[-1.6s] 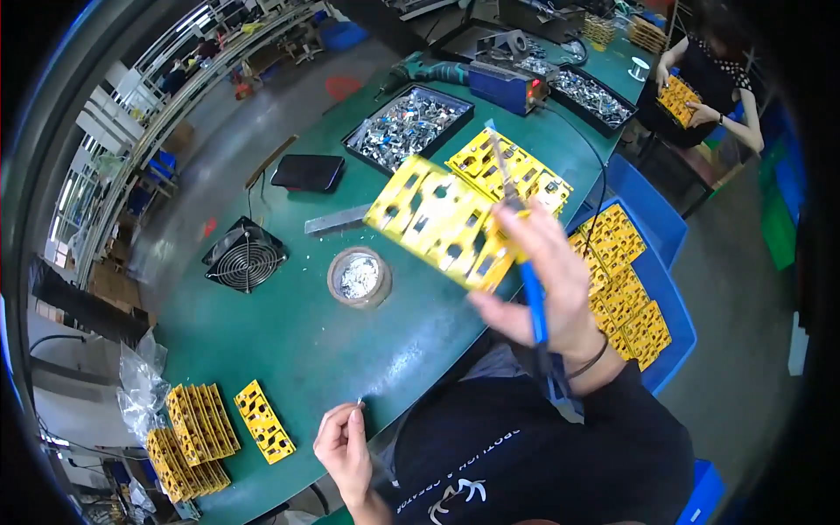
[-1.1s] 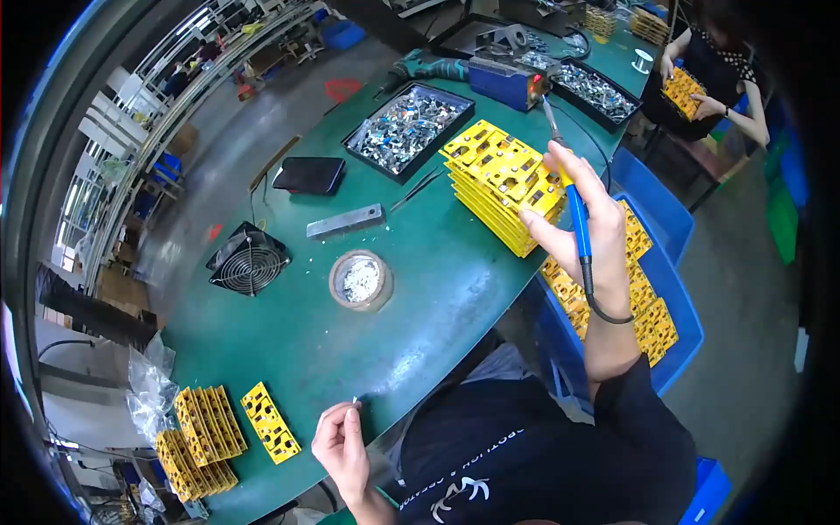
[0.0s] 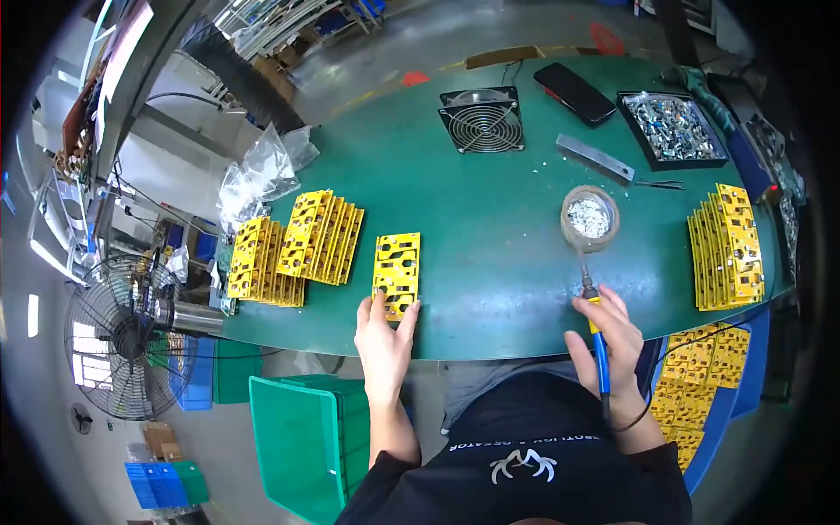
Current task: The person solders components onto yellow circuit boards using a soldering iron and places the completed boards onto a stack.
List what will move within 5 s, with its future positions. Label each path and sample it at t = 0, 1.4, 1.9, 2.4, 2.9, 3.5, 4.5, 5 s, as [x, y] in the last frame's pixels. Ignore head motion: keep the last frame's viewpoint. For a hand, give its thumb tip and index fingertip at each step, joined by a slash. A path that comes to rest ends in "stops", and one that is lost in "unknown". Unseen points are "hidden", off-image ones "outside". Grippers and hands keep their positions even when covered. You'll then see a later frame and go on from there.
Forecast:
blue and yellow soldering iron: [597, 331] [554, 343] [611, 307] [577, 344] [572, 345] [566, 347] [613, 307] [576, 372]
yellow circuit board: [396, 274] [514, 299] [513, 297] [514, 297] [513, 297] [514, 296] [512, 270] [518, 269]
left hand: [416, 307]/[379, 291] [476, 316]/[501, 291] [490, 313]/[489, 295] [503, 307]/[502, 295] [508, 309]/[508, 299] [505, 308]/[506, 294] [501, 280]/[497, 262] [502, 329]/[503, 319]
right hand: [571, 335]/[579, 303] [533, 345]/[540, 317] [592, 299]/[605, 269] [554, 339]/[564, 313] [547, 335]/[554, 319] [543, 338]/[552, 323] [593, 292]/[609, 267] [554, 356]/[557, 345]

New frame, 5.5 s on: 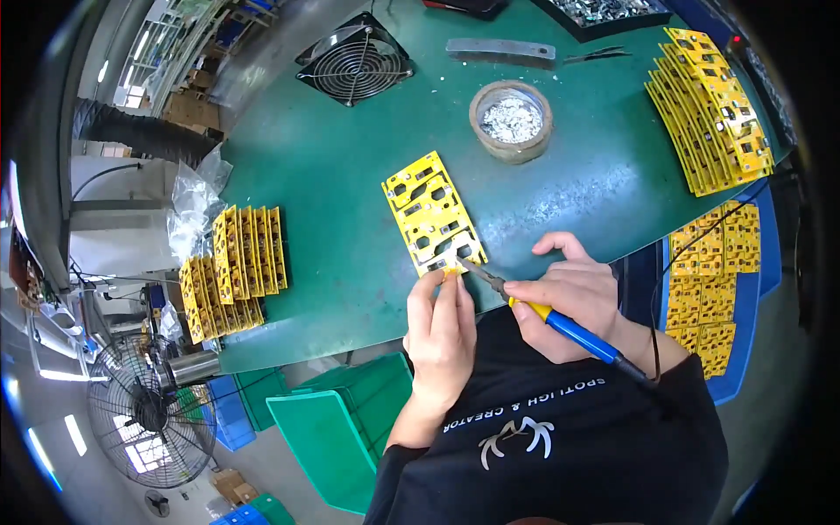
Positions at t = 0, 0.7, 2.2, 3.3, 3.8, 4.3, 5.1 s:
blue and yellow soldering iron: [549, 316] [544, 322] [584, 259] [559, 280] [559, 280] [555, 283] [599, 233]
yellow circuit board: [433, 215] [434, 214] [458, 253] stops
left hand: [458, 286]/[451, 274] [454, 286]/[447, 265] [426, 224]/[425, 205] [455, 271]/[454, 246] [461, 271]/[457, 246] [459, 273]/[453, 246] [458, 265]/[454, 244]
right hand: [518, 304]/[511, 293] [514, 307]/[508, 299] [553, 246]/[552, 218] [527, 270]/[524, 244] [526, 271]/[523, 246] [524, 272]/[520, 247] [569, 218]/[569, 186]

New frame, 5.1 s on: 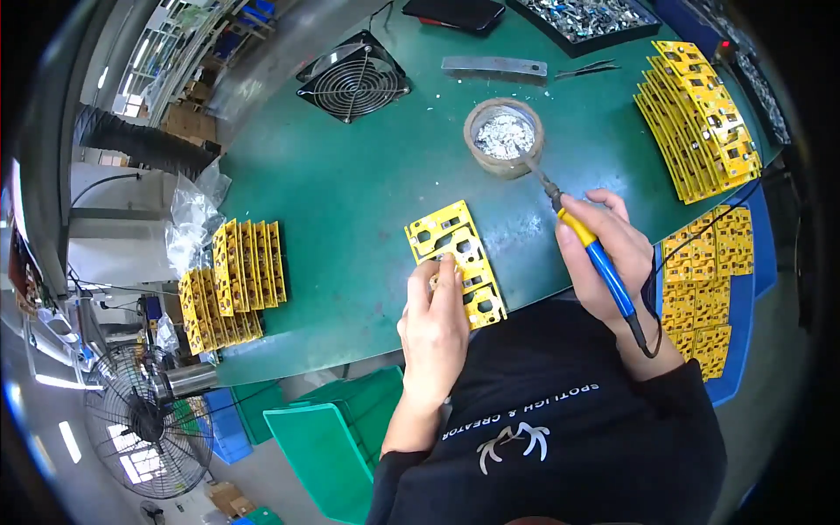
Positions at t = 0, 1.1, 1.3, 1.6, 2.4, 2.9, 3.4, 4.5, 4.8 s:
blue and yellow soldering iron: [591, 244] [540, 295] [537, 293] [533, 296] [573, 245] [554, 297] [550, 298] [544, 315] [543, 318]
yellow circuit board: [455, 266] [449, 254] [449, 253] [449, 255] [442, 241] [429, 229] stops
left hand: [454, 278]/[450, 258] [456, 270]/[447, 252] [456, 266]/[450, 254] [451, 269]/[445, 249] [443, 264]/[435, 238] [443, 291]/[442, 278] [444, 295]/[445, 275] [458, 296]/[452, 287] [451, 296]/[446, 278]
right hand: [561, 230]/[561, 200] [510, 284]/[502, 268] [503, 290]/[502, 272] [503, 293]/[499, 275] [544, 232]/[544, 204] [520, 289]/[515, 272] [517, 289]/[512, 273] [511, 310]/[507, 297] [510, 312]/[506, 300]

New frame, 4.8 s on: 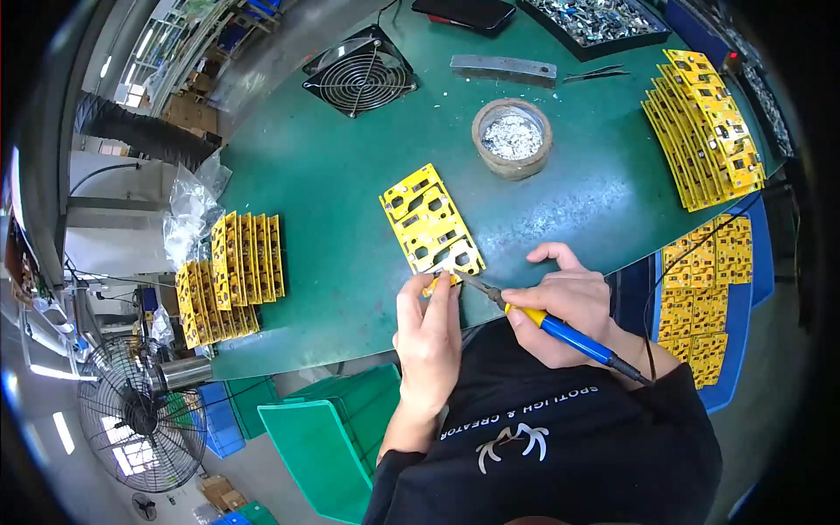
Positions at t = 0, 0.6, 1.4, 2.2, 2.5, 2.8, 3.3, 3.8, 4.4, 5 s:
blue and yellow soldering iron: [545, 320] [552, 311] [563, 263] [682, 242] [773, 195] [758, 184] [655, 237] [599, 249] [581, 269] [573, 246]
yellow circuit board: [430, 226] [430, 226] [459, 256] [625, 140] [746, 120] [724, 109] [730, 119] stops
yellow circuit board: [223, 260] [223, 260] [223, 260] [223, 260] [223, 260] [223, 260] [223, 260] [223, 260] [230, 253] [258, 282]
stack of yellow circuit boards: [248, 260] [248, 260] [248, 260] [248, 260] [248, 260] [248, 260] [248, 260] [259, 245] [259, 239] [294, 259]
left hand: [452, 295]/[448, 277] [438, 309]/[446, 271] [497, 312]/[501, 294] [461, 304]/[463, 290] [466, 308]/[468, 294] [433, 304]/[431, 291] [257, 299]/[239, 301] [289, 285]/[286, 287] [297, 274]/[291, 272] [336, 303]/[325, 298]
right hand: [512, 313]/[509, 301] [516, 306]/[515, 293] [522, 265]/[526, 225] [623, 236]/[680, 166] [732, 176]/[780, 142] [725, 168]/[763, 130] [630, 233]/[638, 184] [573, 253]/[570, 214] [553, 274]/[555, 241] [546, 251]/[545, 218]

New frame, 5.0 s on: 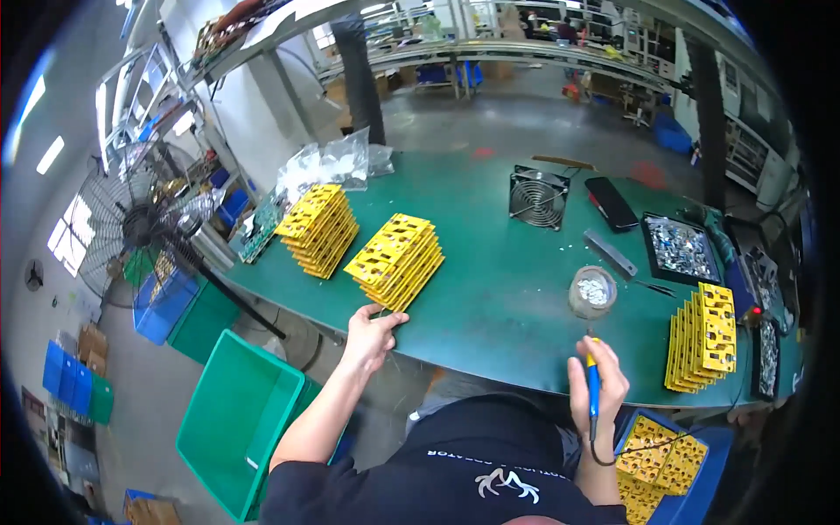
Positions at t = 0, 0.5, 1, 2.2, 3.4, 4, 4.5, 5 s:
blue and yellow soldering iron: [592, 367] [607, 360] [599, 371] [595, 368] [556, 398] [554, 395] [608, 370] [568, 408]
yellow circuit board: [388, 248] [388, 249] [436, 260] [562, 327] [558, 326] [554, 329] [547, 315] [554, 301]
left hand: [398, 314]/[387, 305] [384, 285]/[347, 259] [422, 307]/[387, 272] [501, 345]/[504, 339] [512, 352]/[516, 340] [505, 359]/[514, 340] [506, 335]/[513, 318] [495, 359]/[499, 352]
right hand: [574, 364]/[588, 341] [594, 345]/[599, 329] [584, 363]/[591, 343] [581, 360]/[597, 338] [540, 388]/[547, 373] [541, 385]/[547, 370] [590, 357]/[601, 339] [550, 395]/[557, 380]

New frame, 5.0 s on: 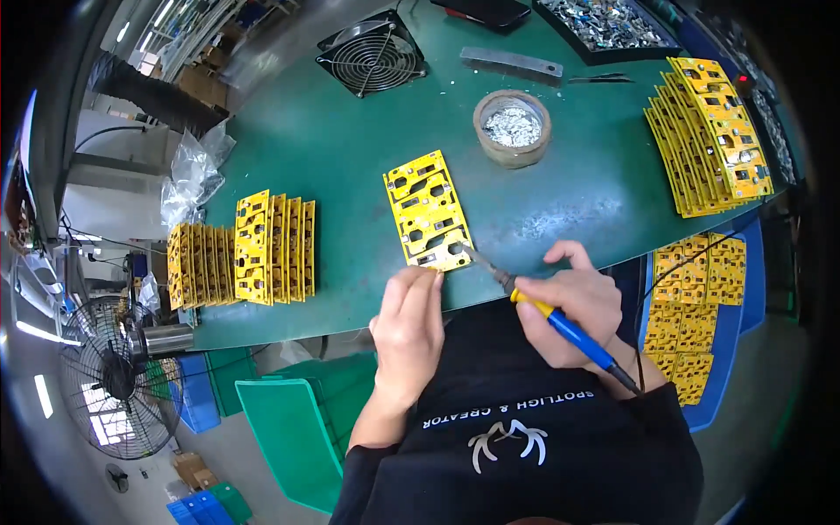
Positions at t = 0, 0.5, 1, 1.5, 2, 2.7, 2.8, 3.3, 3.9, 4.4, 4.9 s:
blue and yellow soldering iron: [553, 315] [550, 314] [549, 313] [542, 314] [533, 313] [533, 315] [539, 313] [540, 309] [543, 222] [534, 238] [527, 279]
left hand: [435, 282]/[433, 273] [429, 295]/[439, 259] [443, 284]/[439, 267] [445, 281]/[440, 269] [446, 284]/[443, 269] [427, 301]/[436, 258] [426, 300]/[437, 259] [419, 294]/[436, 257] [423, 277]/[426, 259] [422, 276]/[421, 262] [398, 286]/[400, 274]
right hand: [522, 304]/[518, 288] [520, 304]/[516, 288] [517, 305]/[515, 288] [511, 307]/[508, 291] [503, 307]/[500, 291] [504, 309]/[502, 293] [506, 306]/[503, 290] [509, 298]/[510, 285] [519, 210]/[533, 178] [511, 226]/[524, 201] [498, 267]/[505, 249]

